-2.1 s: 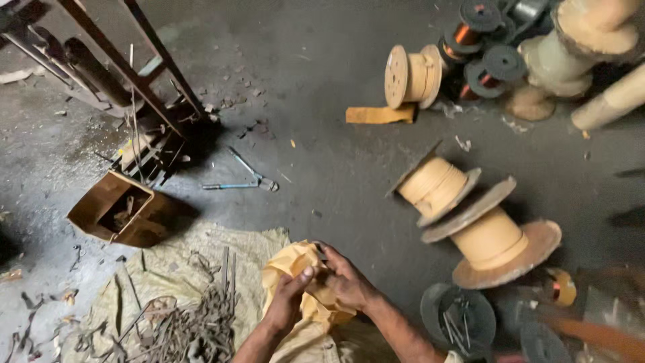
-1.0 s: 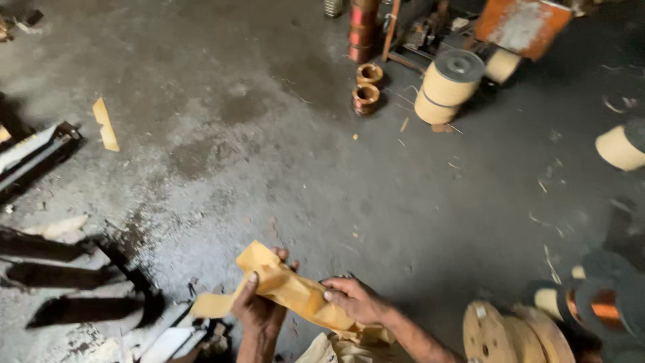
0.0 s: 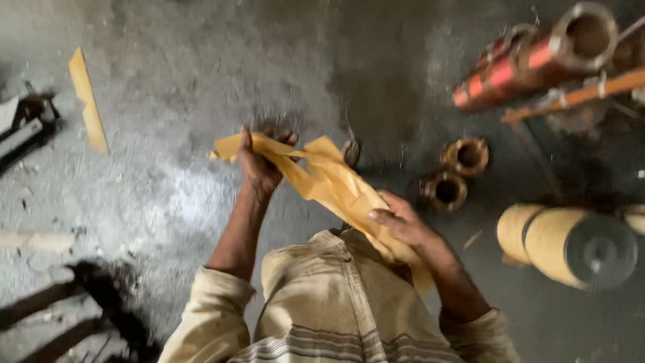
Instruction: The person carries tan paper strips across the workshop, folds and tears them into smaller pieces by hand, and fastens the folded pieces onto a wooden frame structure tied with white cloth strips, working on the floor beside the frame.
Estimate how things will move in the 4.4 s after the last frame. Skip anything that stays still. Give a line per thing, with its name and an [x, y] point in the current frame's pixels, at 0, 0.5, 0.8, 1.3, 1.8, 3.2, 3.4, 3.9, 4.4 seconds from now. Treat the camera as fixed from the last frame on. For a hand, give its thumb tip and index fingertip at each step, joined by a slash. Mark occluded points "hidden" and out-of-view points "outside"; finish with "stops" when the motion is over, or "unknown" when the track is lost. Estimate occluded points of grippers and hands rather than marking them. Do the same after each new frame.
bunch of tan paper strips: [333, 187] outside outside outside outside hidden outside outside outside
left hand: [243, 125]/[277, 124] outside outside outside outside outside outside outside outside
right hand: [372, 215]/[364, 204] outside outside outside outside unknown

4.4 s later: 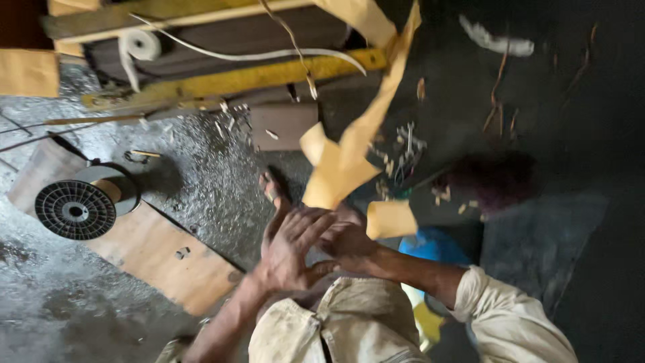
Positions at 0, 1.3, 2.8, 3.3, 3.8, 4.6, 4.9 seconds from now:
long tan paper strip: hidden [228, 125] [284, 118] [284, 118] [293, 119] [277, 122] [281, 171]
wide tan paper strip: hidden [332, 177] [394, 131] hidden hidden hidden hidden
left hand: [330, 265]/[327, 218] [225, 174]/[206, 165] [349, 171]/[347, 127] [331, 163]/[338, 127] [320, 160]/[328, 146] [344, 157]/[346, 136] [351, 187]/[361, 173]
right hand: [318, 259]/[312, 241] [331, 190]/[332, 179] [394, 134]/[404, 126] unknown

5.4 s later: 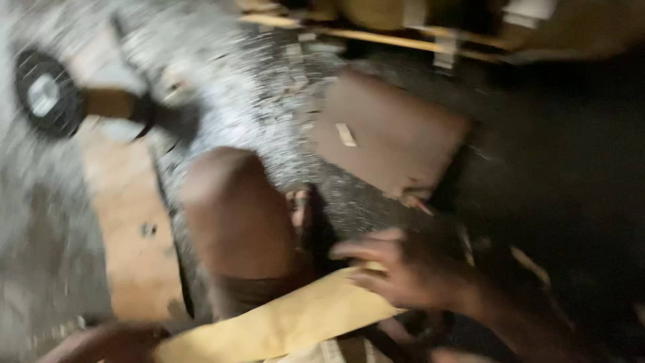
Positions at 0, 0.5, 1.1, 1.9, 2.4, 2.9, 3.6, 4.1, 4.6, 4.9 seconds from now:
long tan paper strip: [277, 323] [362, 316] [323, 229] [504, 202] [426, 202] [325, 203] [265, 207] [355, 172] [332, 177] [316, 164]
small white plastic cup: hidden hidden hidden hidden outside outside [365, 134] [521, 157] stops
left hand: [180, 342]/[202, 315] [202, 221]/[203, 207] [310, 165]/[309, 154] [341, 171]/[330, 179] [245, 48]/[246, 47] outside [316, 129]/[323, 127] [411, 171]/[419, 173] [315, 179]/[318, 180] [332, 161]/[327, 172]
right hand: [355, 283]/[340, 254] [457, 232]/[454, 215] [375, 196]/[389, 175] outside unknown

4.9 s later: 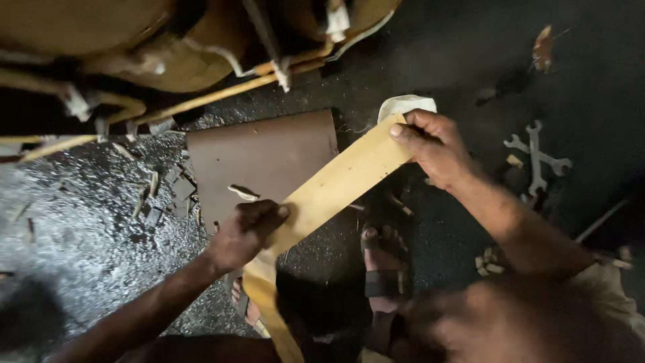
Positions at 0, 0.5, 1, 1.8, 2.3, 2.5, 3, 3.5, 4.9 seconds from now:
long tan paper strip: [282, 230] [254, 293] [223, 288] stops
short tan paper piece: hidden [385, 146] [314, 182] [311, 215] [290, 216] [227, 253] [269, 269] [317, 201] [342, 170]
left hand: [280, 215]/[280, 227] [261, 203]/[267, 199] [279, 212]/[280, 198] [236, 238]/[246, 230] [233, 236]/[228, 241] [166, 279]/[142, 267] [182, 351]/[185, 330] [314, 202]/[320, 185] [340, 164]/[334, 157]
right hand: [398, 132]/[392, 130] [441, 116]/[440, 117] [354, 147]/[363, 149] [392, 194]/[384, 194] [340, 191]/[358, 194] [281, 233]/[279, 219] [337, 243]/[345, 236] [337, 190]/[336, 168] [429, 131]/[436, 126]

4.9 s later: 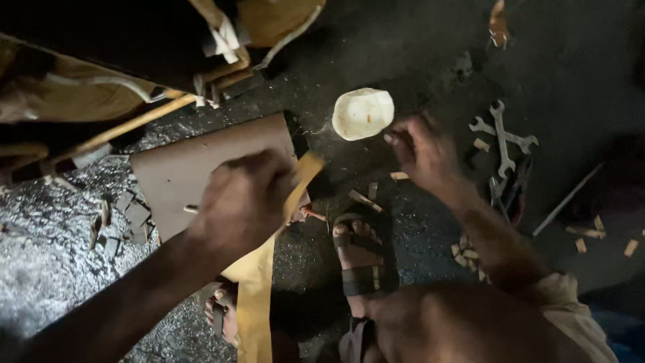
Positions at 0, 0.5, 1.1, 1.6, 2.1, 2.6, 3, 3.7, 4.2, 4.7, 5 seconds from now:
short tan paper piece: [294, 192] [321, 171] [302, 145] [322, 166] [323, 170] [316, 159] [301, 134] [303, 112] [285, 106] [286, 95] [300, 113]
small white plastic cup: [363, 113] [365, 111] [370, 107] [342, 119] stops
left hand: [291, 185]/[284, 178] [295, 128]/[303, 135] [285, 119]/[289, 111] [308, 142]/[323, 124] [311, 147]/[325, 128] [302, 133]/[311, 117] [280, 111]/[282, 93] [280, 78]/[288, 70] [273, 77]/[281, 82] [270, 73]/[282, 72] [277, 72]/[291, 79]
right hand: [386, 134]/[393, 127] [377, 137]/[377, 120] [381, 134]/[383, 122] [343, 126]/[315, 124] [333, 130]/[310, 131] [327, 111]/[299, 102] [323, 80]/[294, 64] [280, 54]/[283, 58] [283, 69]/[262, 63] [289, 70]/[281, 59] [285, 62]/[272, 59]

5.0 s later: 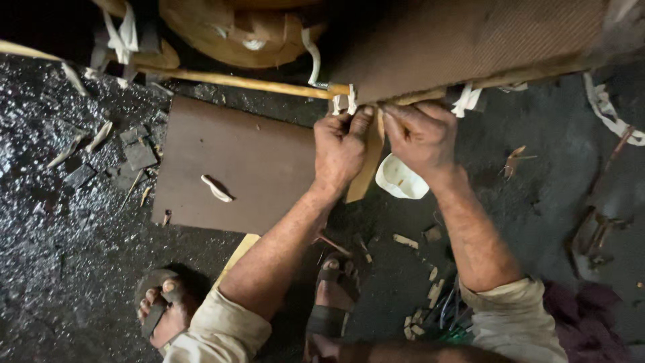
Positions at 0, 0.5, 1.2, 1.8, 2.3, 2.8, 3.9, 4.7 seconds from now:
short tan paper piece: [370, 153] [367, 154] [396, 136] [430, 128] [354, 109] [333, 104] [345, 128] [350, 111]
left hand: [369, 109]/[374, 121] [353, 104]/[359, 104] [367, 82]/[368, 85] [337, 58]/[347, 70] [354, 115]/[352, 102] [338, 111]/[336, 109] [334, 114]/[338, 105] [338, 106]/[342, 95]
right hand: [387, 108]/[384, 102] [369, 118]/[374, 100] [397, 100]/[392, 100] [428, 138]/[429, 127] [356, 134]/[355, 104] [351, 139]/[350, 120] [364, 106]/[359, 100] [378, 157]/[360, 132]

